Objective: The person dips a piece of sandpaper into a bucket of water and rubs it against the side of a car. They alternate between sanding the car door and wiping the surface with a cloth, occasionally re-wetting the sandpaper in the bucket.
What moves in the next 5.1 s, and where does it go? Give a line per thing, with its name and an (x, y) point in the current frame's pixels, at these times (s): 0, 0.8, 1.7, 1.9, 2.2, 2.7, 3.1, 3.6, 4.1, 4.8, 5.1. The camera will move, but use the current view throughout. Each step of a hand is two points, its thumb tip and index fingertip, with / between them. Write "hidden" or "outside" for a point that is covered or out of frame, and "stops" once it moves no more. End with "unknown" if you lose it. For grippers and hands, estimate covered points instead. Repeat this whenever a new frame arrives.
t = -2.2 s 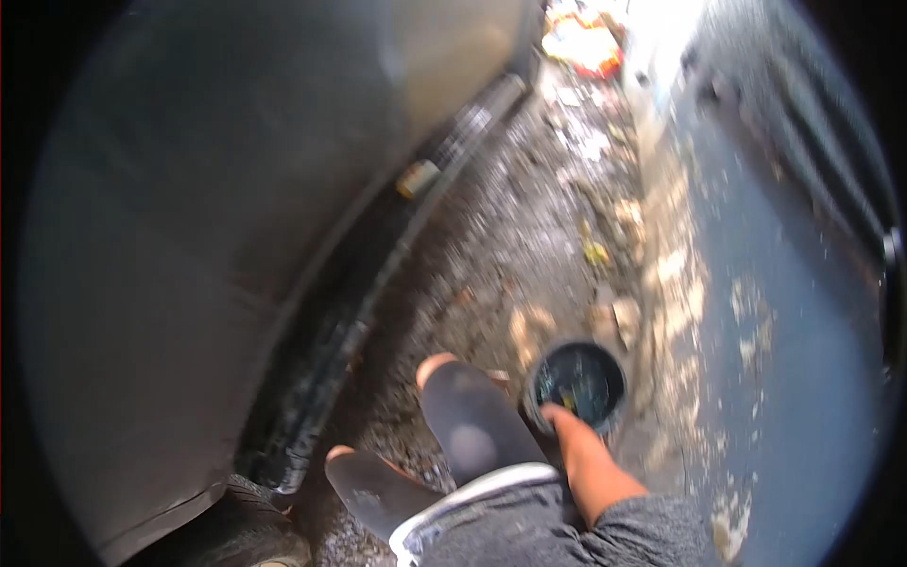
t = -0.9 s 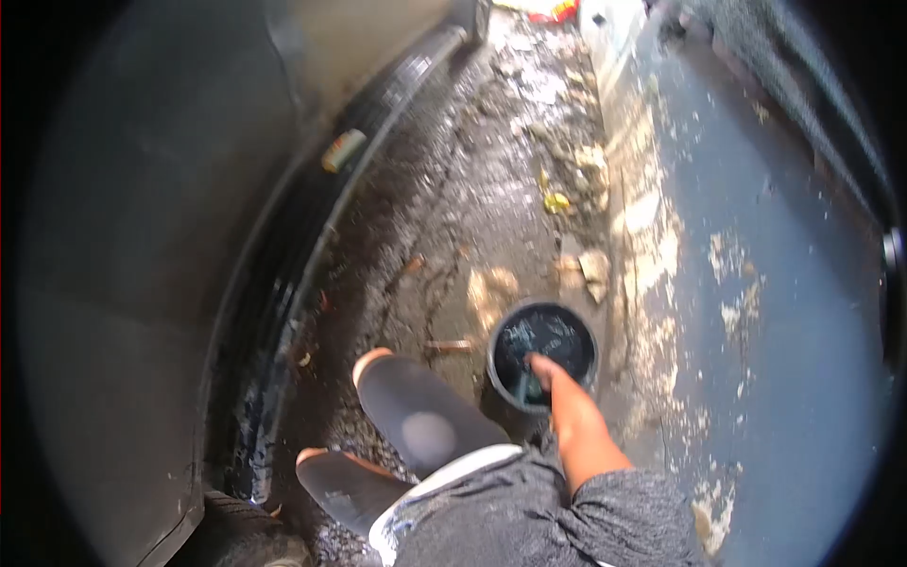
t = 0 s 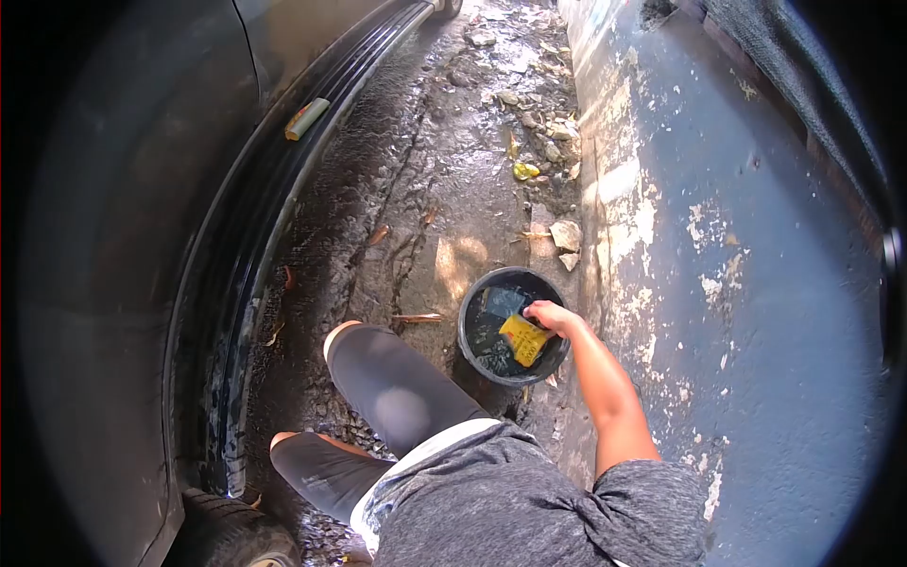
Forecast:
gray sandpaper with yellow backing pad: (523, 337) hidden hidden hidden hidden (423, 202) (133, 214) (204, 88) (130, 194) (76, 186) (126, 140)
right hand: (521, 307)/(521, 310) (474, 337)/(475, 341) (472, 340)/(466, 346) (466, 336)/(464, 340) (484, 340)/(485, 343) (421, 194)/(425, 175) (115, 230)/(135, 160) (164, 122)/(192, 70) (118, 209)/(137, 136) (67, 201)/(80, 116) (119, 121)/(138, 57)

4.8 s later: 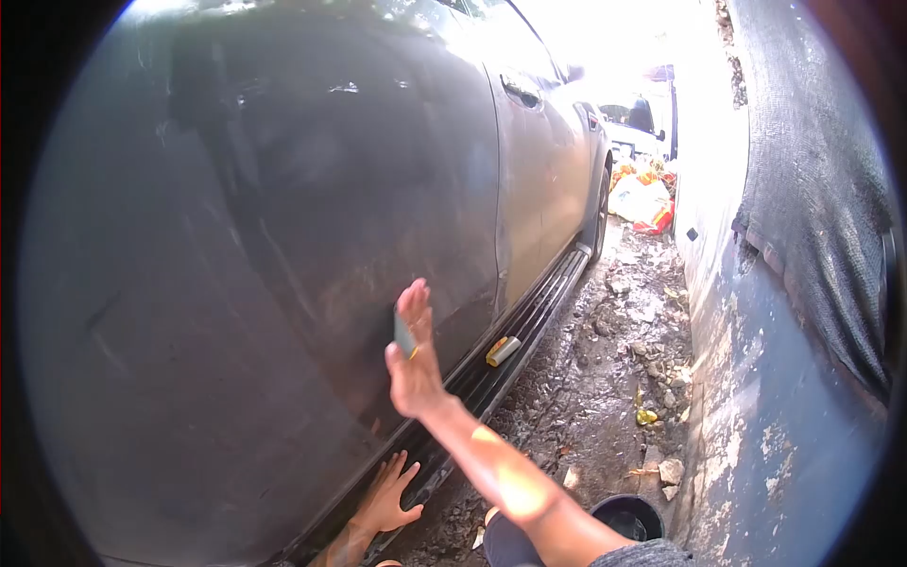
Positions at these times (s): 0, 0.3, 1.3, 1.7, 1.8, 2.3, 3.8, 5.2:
gray sandpaper with yellow backing pad: (405, 335) (435, 325) (478, 328) (525, 343) (532, 345) (579, 358) (481, 276) (449, 305)
right hand: (393, 337)/(419, 285) (435, 308)/(455, 267) (495, 343)/(485, 322) (580, 514)/(584, 515) (576, 510)/(580, 511) (569, 362)/(570, 348) (455, 272)/(463, 252) (434, 307)/(438, 288)

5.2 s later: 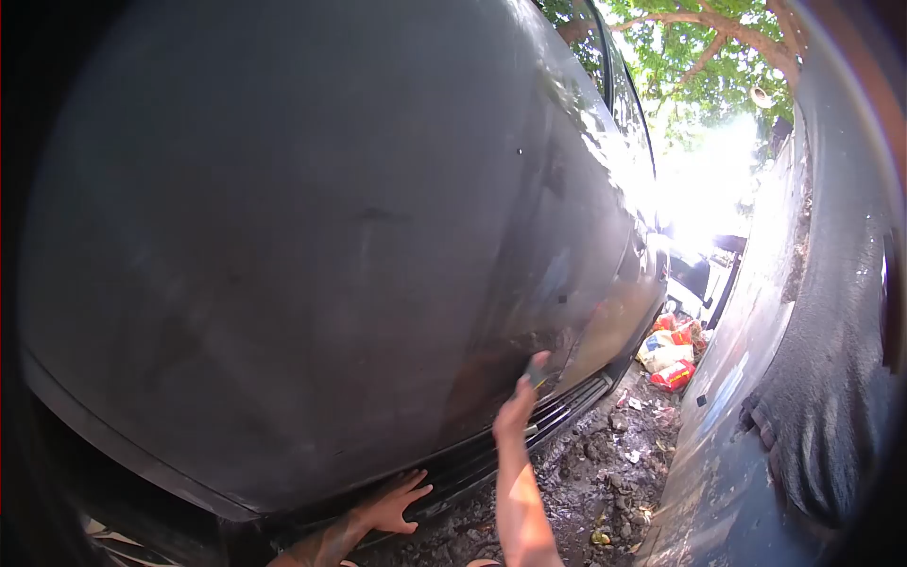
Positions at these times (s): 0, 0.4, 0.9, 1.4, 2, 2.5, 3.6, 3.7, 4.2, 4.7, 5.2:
gray sandpaper with yellow backing pad: (536, 374) (501, 410) (529, 400) (506, 420) (536, 402) (501, 423) (454, 456) (467, 447) (523, 416) (456, 439) (525, 407)
right hand: (527, 371)/(530, 358) (497, 402)/(518, 378) (524, 393)/(532, 383) (500, 417)/(522, 400) (534, 403)/(550, 383) (505, 418)/(504, 408) (464, 445)/(478, 430) (470, 442)/(484, 428) (502, 418)/(519, 403) (443, 440)/(474, 411) (498, 409)/(520, 383)

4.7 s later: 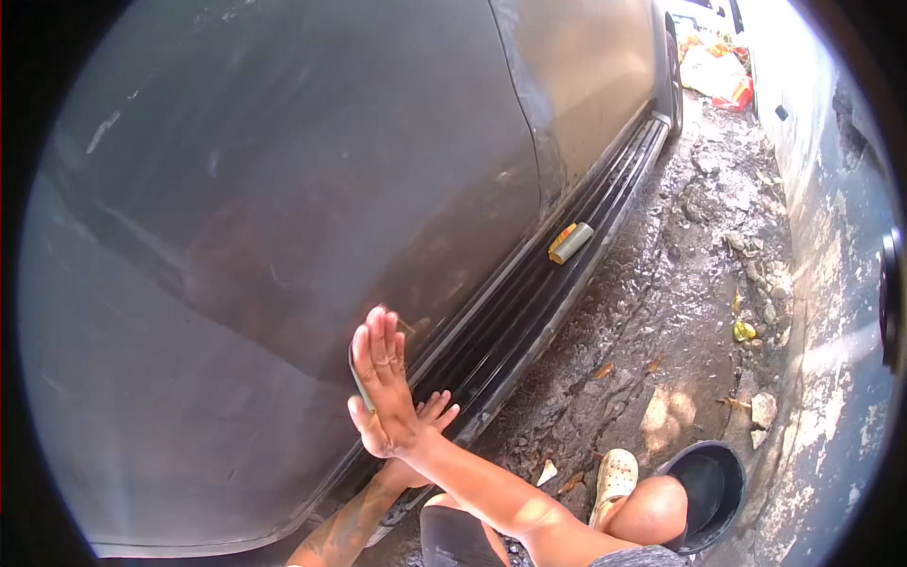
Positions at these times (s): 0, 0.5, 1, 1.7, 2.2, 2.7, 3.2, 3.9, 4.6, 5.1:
gray sandpaper with yellow backing pad: (361, 380) (461, 255) (404, 311) (402, 309) (390, 324) (481, 212) (353, 386) (452, 257) (516, 210) (369, 376)
left hand: (458, 458)/(457, 403) (455, 456)/(458, 403) (456, 461)/(460, 407) (455, 457)/(459, 404) (455, 460)/(456, 405) (422, 515)/(424, 470) (412, 504)/(416, 468) (453, 565)/(418, 549) (387, 536)/(380, 510) (378, 531)/(380, 507)
right hand: (351, 387)/(361, 324) (407, 291)/(424, 222) (387, 309)/(418, 236) (382, 300)/(411, 226) (384, 335)/(390, 268) (460, 223)/(485, 170) (341, 394)/(357, 322) (425, 262)/(462, 203) (492, 242)/(496, 219) (353, 386)/(371, 315)

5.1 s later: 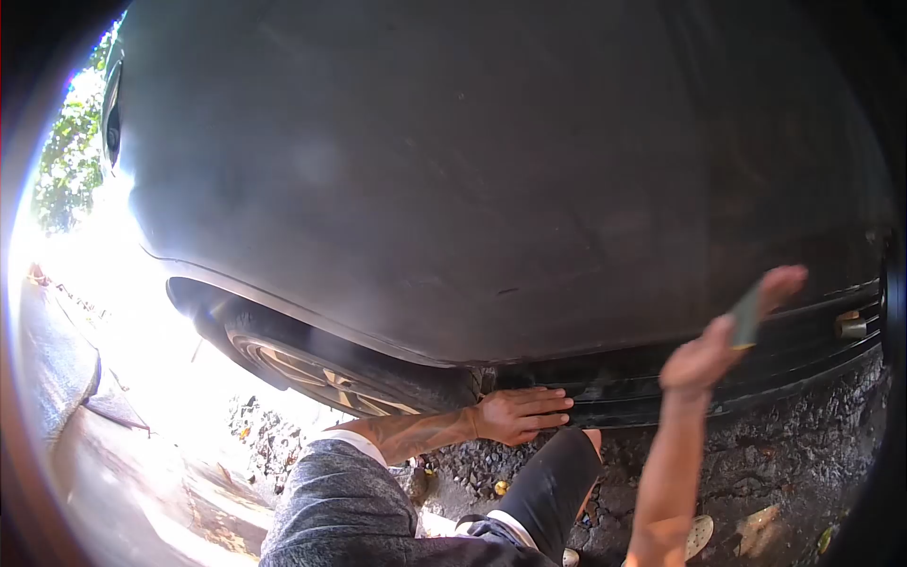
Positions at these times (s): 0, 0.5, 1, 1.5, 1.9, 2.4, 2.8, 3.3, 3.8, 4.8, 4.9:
gray sandpaper with yellow backing pad: (745, 316) (788, 303) (808, 297) (750, 307) (832, 286) (811, 282) (749, 296) (691, 344) (708, 322) (741, 273) (858, 277)
right hand: (726, 312)/(786, 264) (784, 298)/(820, 254) (819, 267)/(837, 262) (730, 309)/(790, 266) (826, 266)/(863, 248) (799, 254)/(848, 228) (743, 285)/(801, 244) (679, 354)/(708, 275) outside (710, 276)/(791, 226) (853, 254)/(873, 252)

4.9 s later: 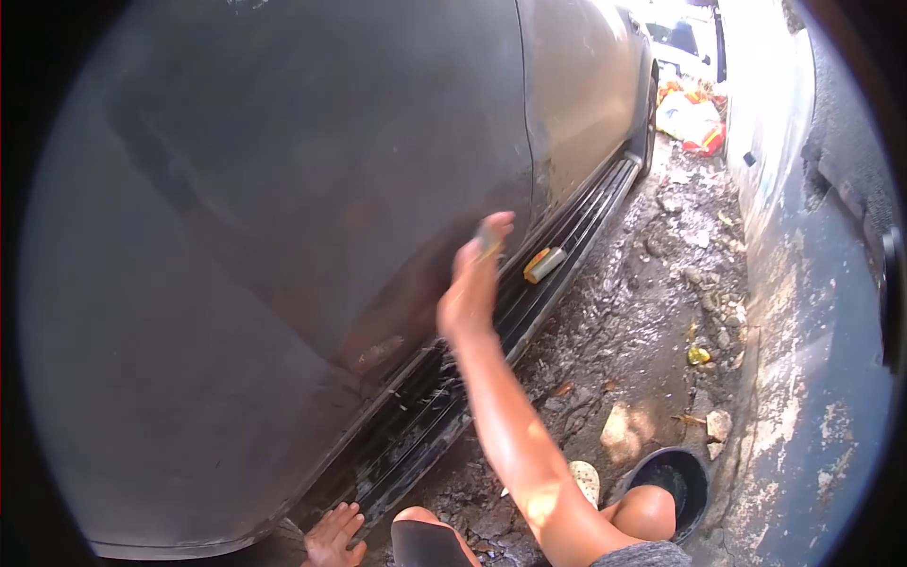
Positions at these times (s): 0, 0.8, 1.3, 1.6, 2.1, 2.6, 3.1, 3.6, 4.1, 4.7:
gray sandpaper with yellow backing pad: (488, 242) (444, 268) (345, 383) (335, 350) (397, 358) (470, 297) (430, 333) (496, 176) (401, 314) (458, 266)
right hand: (465, 235)/(498, 210) (423, 270)/(462, 220) (343, 387)/(353, 321) (360, 322)/(366, 278) (384, 358)/(415, 301) (458, 296)/(482, 261) (419, 333)/(455, 283) (475, 181)/(472, 175) (386, 328)/(408, 251) (441, 267)/(467, 218)

